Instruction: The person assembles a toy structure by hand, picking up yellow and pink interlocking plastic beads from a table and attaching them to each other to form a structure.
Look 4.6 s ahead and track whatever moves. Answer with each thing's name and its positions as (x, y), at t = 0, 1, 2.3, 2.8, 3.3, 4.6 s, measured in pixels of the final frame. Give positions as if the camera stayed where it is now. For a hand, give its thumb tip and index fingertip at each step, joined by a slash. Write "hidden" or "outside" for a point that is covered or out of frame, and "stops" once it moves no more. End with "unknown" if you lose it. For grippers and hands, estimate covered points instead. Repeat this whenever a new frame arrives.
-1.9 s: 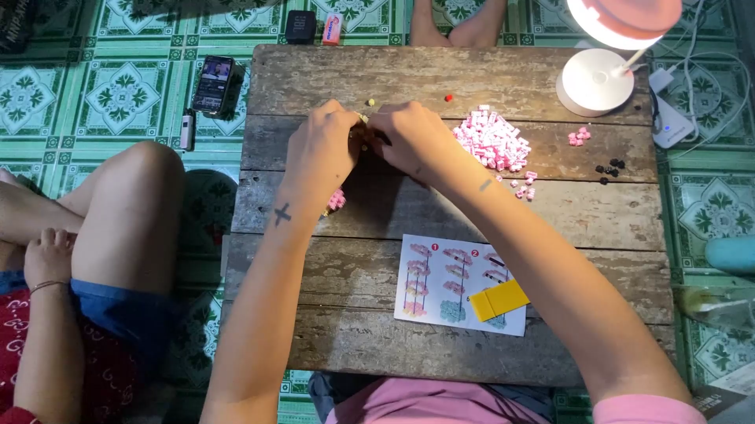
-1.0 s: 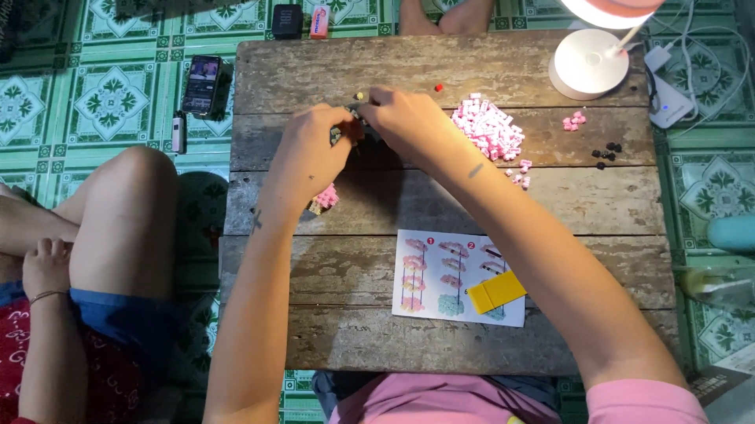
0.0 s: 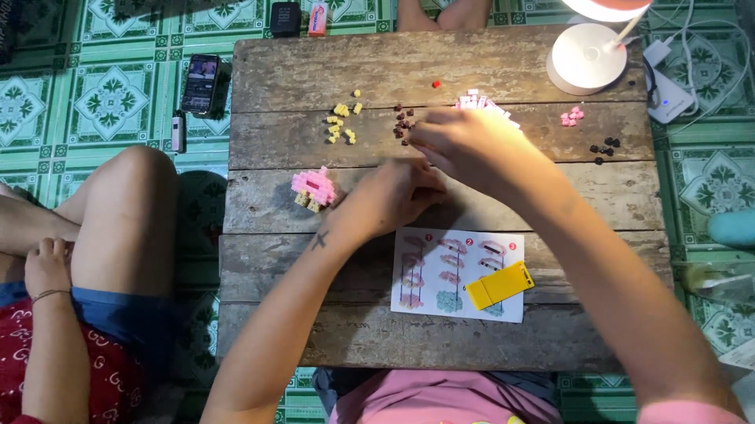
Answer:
small yellow bead: hidden (476, 194) (447, 199) (446, 199) hidden hidden
left hand: (439, 202)/(441, 196) (422, 199)/(430, 194) (432, 201)/(435, 200) (432, 202)/(435, 199) (432, 201)/(434, 198) (436, 207)/(442, 201)
right hand: (423, 148)/(424, 140) (466, 204)/(457, 194) (457, 205)/(453, 201) (457, 204)/(454, 199) (458, 208)/(454, 202) (469, 210)/(463, 200)

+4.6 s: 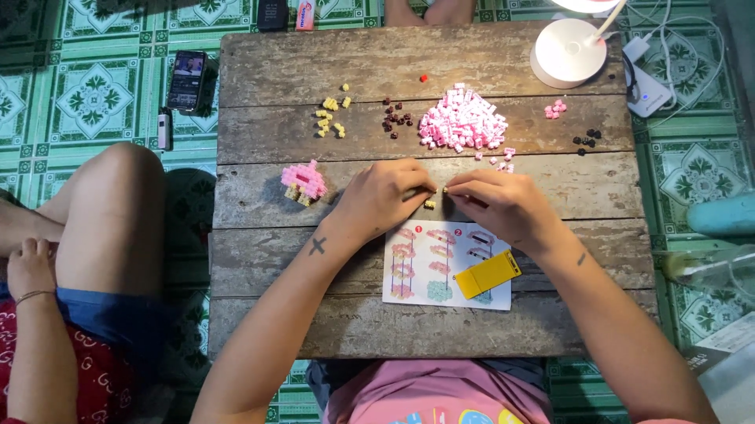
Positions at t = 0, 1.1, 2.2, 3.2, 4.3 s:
yellow bead strip: hidden hidden (441, 188) (440, 187) (449, 175)
left hand: (424, 197)/(429, 191) (422, 195)/(431, 189) (422, 194)/(429, 191) (422, 195)/(431, 190) (445, 179)/(448, 151)
right hand: (456, 200)/(450, 190) (448, 197)/(442, 190) (455, 194)/(452, 189) (453, 197)/(449, 191) (470, 154)/(462, 142)

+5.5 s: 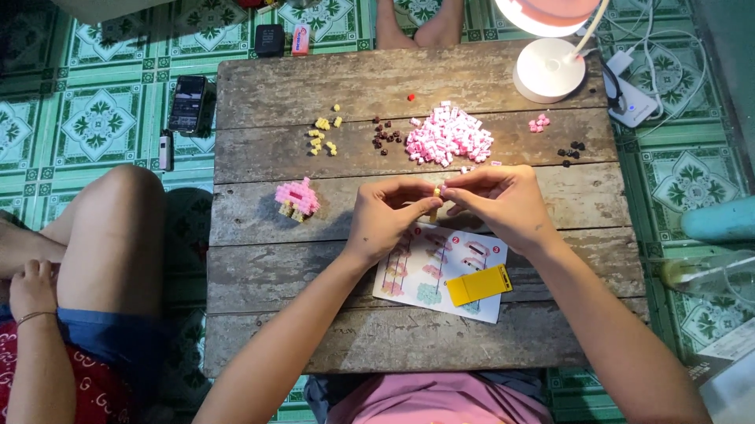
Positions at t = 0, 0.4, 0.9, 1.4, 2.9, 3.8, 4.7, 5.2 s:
left hand: (443, 203)/(437, 186) (443, 204)/(435, 186) (441, 201)/(437, 175) (422, 202)/(419, 192) (417, 211)/(418, 209) stops
right hand: (449, 196)/(447, 180) (445, 198)/(444, 181) (437, 191)/(433, 181) (446, 165)/(448, 161) (434, 207)/(428, 199) stops

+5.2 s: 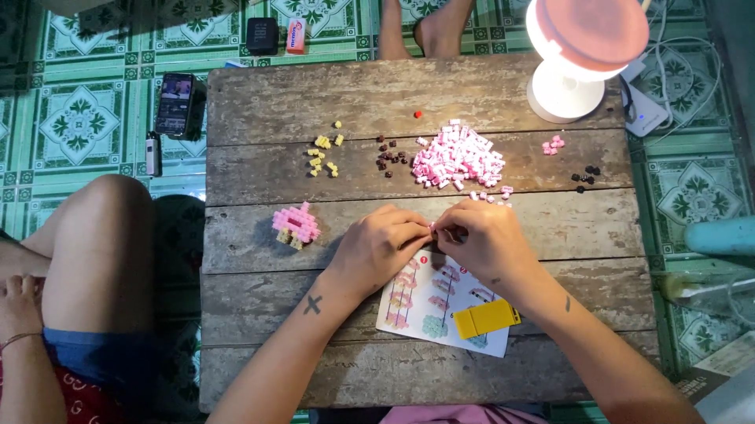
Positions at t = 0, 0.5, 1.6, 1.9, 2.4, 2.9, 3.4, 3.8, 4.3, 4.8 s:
right hand: (442, 236)/(441, 231) (449, 210)/(442, 206) (456, 232)/(450, 226) (451, 230)/(443, 224) (448, 233)/(442, 225) (450, 231)/(437, 221) (467, 193)/(464, 184) (444, 190)/(430, 184) (431, 190)/(431, 187) (448, 203)/(442, 191)

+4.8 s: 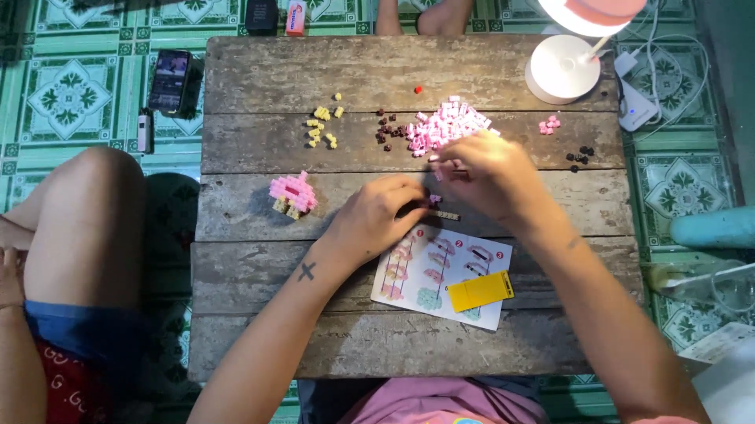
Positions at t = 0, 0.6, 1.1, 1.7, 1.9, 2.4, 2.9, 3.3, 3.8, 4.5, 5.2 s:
right hand: (446, 175)/(441, 161) (461, 200)/(456, 192) (453, 205)/(449, 199) (450, 192)/(448, 181) (448, 173)/(444, 164) (445, 178)/(443, 169) (470, 203)/(463, 195) (461, 207)/(457, 199) (457, 206)/(454, 198) (455, 203)/(452, 197) (452, 203)/(449, 192)

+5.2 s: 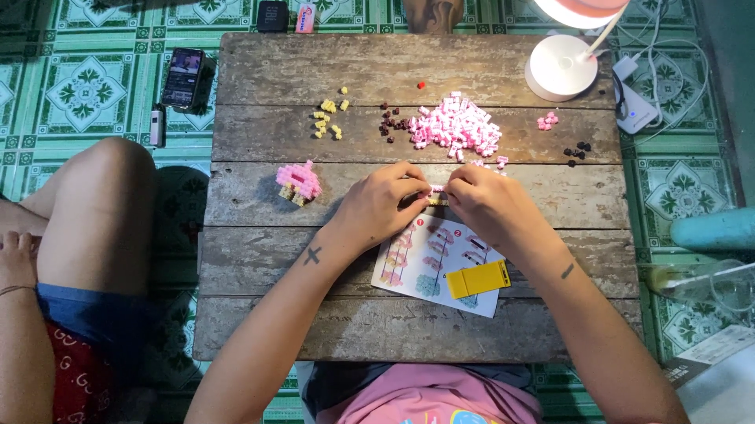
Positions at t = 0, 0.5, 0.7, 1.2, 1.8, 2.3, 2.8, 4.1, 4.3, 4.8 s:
yellow bead strip: (438, 201) (439, 206) (432, 205) (430, 203) (440, 192) (433, 190) (431, 188) (431, 195) (422, 195) (423, 186)
pink bead strip: (436, 188) (441, 192) (432, 190) (430, 190) (433, 183) (423, 184) (422, 183) (414, 189) (417, 185) (425, 176)
small pink bead: hidden hidden hidden (459, 155) (452, 178) (444, 182) (443, 181) hidden hidden hidden
left hand: (423, 204)/(424, 197) (421, 204)/(423, 199) (415, 200)/(418, 195) (412, 179)/(429, 174) (430, 190)/(429, 182) (432, 186)/(436, 174) (434, 188)/(435, 175) (429, 192)/(433, 181) (434, 194)/(439, 179) (431, 193)/(438, 169)
right hand: (453, 199)/(449, 189) (467, 158)/(455, 154) (455, 151)/(449, 152) (459, 161)/(453, 152) (457, 184)/(456, 171) (447, 192)/(445, 176) (446, 192)/(446, 177) (464, 177)/(457, 169) (460, 182)/(459, 175) (463, 183)/(461, 172)

